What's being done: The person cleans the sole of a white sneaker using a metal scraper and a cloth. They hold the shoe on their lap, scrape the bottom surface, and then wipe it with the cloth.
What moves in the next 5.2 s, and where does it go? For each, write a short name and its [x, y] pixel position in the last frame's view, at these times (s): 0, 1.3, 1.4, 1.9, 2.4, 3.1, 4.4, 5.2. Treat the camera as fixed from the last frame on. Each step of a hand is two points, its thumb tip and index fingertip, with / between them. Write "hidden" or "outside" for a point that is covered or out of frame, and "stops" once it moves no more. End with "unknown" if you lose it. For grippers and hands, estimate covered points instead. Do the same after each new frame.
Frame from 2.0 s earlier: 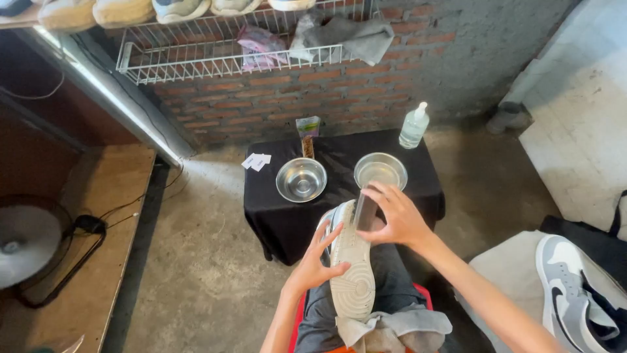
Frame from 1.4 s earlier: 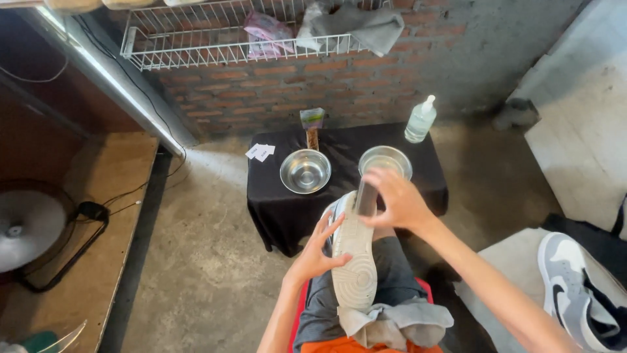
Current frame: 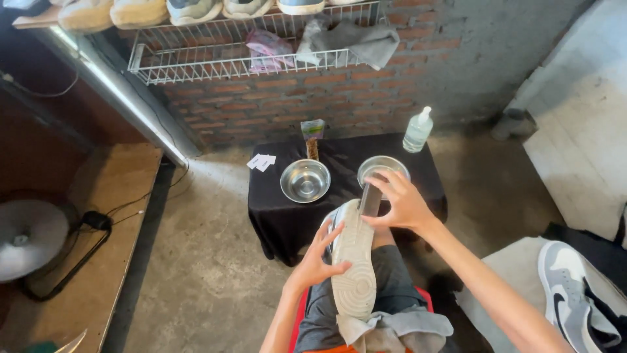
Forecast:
dark rectangular scraper brush: [371, 198] [364, 211] [363, 212] [357, 243] [368, 217] [360, 245] [372, 237] [365, 261]
right hand: [363, 217]/[364, 180] [356, 229]/[353, 188] [352, 226]/[357, 189] [353, 261]/[341, 226] [359, 237]/[358, 196] [353, 265]/[350, 224] [360, 262]/[361, 218] [357, 286]/[354, 242]

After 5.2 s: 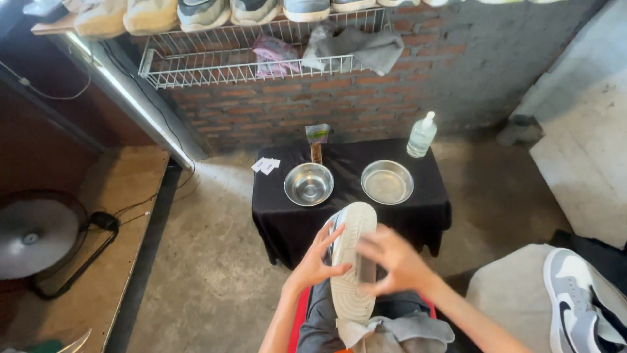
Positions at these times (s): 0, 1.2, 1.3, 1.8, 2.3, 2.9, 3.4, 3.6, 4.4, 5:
dark rectangular scraper brush: [367, 265] [378, 229] [382, 213] [369, 231] [365, 228] [360, 234] [365, 197] [361, 215] [370, 211] [365, 214]
right hand: [359, 290]/[356, 245] [367, 250]/[370, 208] [368, 232]/[380, 192] [364, 252]/[364, 210] [358, 246]/[358, 206] [353, 253]/[348, 210] [358, 217]/[358, 177] [353, 237]/[347, 196] [354, 236]/[359, 195] [354, 229]/[358, 193]

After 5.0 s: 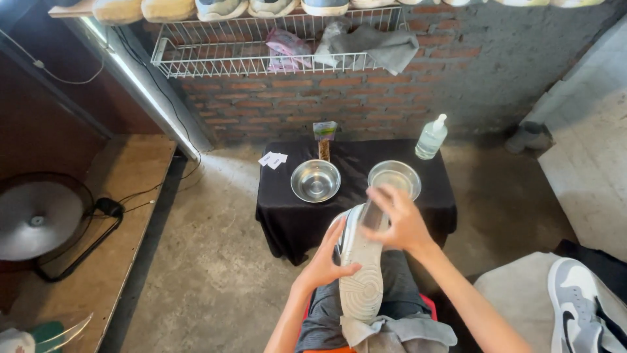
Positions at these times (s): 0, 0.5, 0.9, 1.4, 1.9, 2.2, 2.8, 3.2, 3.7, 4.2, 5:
dark rectangular scraper brush: [373, 213] [362, 237] [355, 242] [376, 209] [369, 234] [361, 228] [384, 216] [371, 252] [393, 214] [365, 253] [381, 235]
left hand: [359, 267]/[344, 219] [357, 267]/[345, 219] [352, 268]/[341, 217] [356, 266]/[339, 216] [358, 270]/[353, 228] [356, 267]/[351, 226] [357, 265]/[353, 225] [356, 266]/[352, 226] [352, 270]/[351, 221] stops
right hand: [361, 227]/[368, 191] [348, 257]/[351, 217] [346, 267]/[342, 220] [366, 223]/[370, 188] [356, 249]/[360, 213] [355, 238]/[358, 198] [371, 237]/[377, 200] [362, 274]/[360, 232] [379, 232]/[395, 194] [351, 274]/[356, 232] [368, 256]/[372, 215]

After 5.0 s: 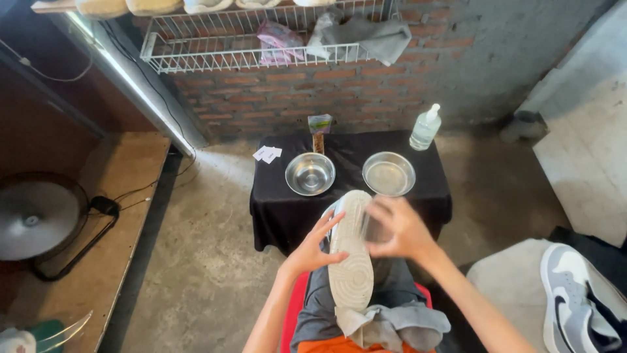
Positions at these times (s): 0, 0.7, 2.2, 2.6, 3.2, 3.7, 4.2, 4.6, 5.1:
dark rectangular scraper brush: [375, 226] [374, 233] [360, 245] [344, 270] [355, 245] [353, 261] [340, 275] [339, 285] [353, 247]
left hand: [347, 260]/[344, 212] [347, 256]/[344, 213] [358, 220]/[361, 195] [357, 220]/[360, 196] [356, 220]/[359, 196] [351, 227]/[353, 194] [353, 225]/[356, 196] stops
right hand: [362, 246]/[365, 206] [363, 253]/[369, 213] [347, 261]/[363, 223] [328, 289]/[337, 247] [342, 257]/[360, 222] [345, 276]/[351, 237] [326, 290]/[332, 252] [328, 304]/[332, 263] [337, 257]/[359, 226]

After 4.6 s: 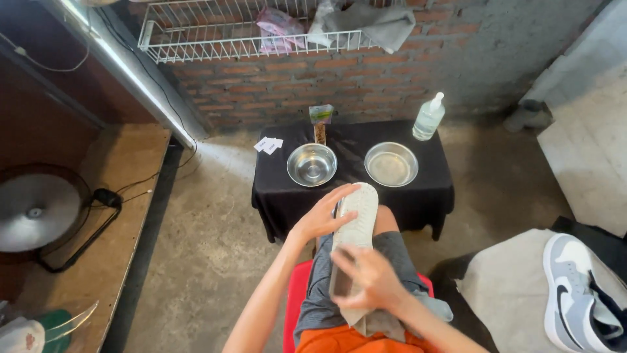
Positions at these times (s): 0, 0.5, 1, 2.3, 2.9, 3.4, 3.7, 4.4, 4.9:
dark rectangular scraper brush: [343, 276] [356, 238] [348, 256] [356, 258] [366, 228] [377, 190] [366, 195] [357, 211] [378, 180]
left hand: [355, 214]/[360, 187] [358, 213]/[361, 185] [359, 217]/[360, 187] [356, 218]/[358, 188] [358, 219]/[360, 187] [358, 218]/[359, 182] [361, 221]/[350, 173] [360, 229]/[346, 173] [361, 223]/[346, 175]
right hand: [332, 295]/[336, 254] [341, 248]/[363, 217] [330, 270]/[344, 235] [344, 279]/[344, 236] [354, 251]/[355, 207] [366, 208]/[377, 166] [353, 211]/[364, 167] [340, 232]/[349, 187] [362, 189]/[386, 160]

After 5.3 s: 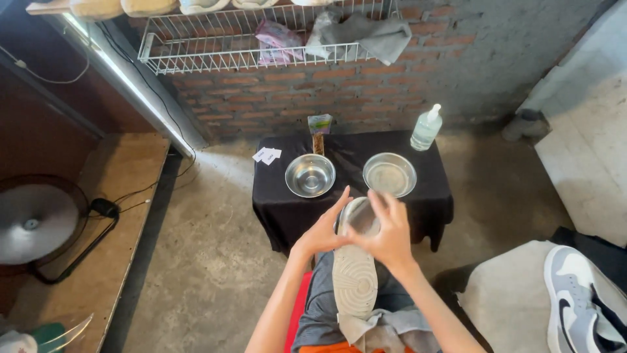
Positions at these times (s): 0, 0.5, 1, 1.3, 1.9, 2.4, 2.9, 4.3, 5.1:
dark rectangular scraper brush: [362, 217] [384, 206] [367, 221] [373, 219] [370, 221] [382, 220] [357, 256] [360, 202] [366, 237]
left hand: [359, 242]/[348, 186] [359, 249]/[350, 189] [355, 244]/[352, 188] [361, 245]/[352, 188] [357, 247]/[348, 190] [351, 243]/[337, 193] [351, 244]/[341, 195] stops
right hand: [345, 227]/[370, 193] [367, 214]/[397, 190] [350, 228]/[379, 203] [357, 223]/[385, 199] [354, 225]/[383, 202] [369, 228]/[394, 202] [341, 276]/[350, 235] [347, 217]/[354, 182] [353, 261]/[357, 222]

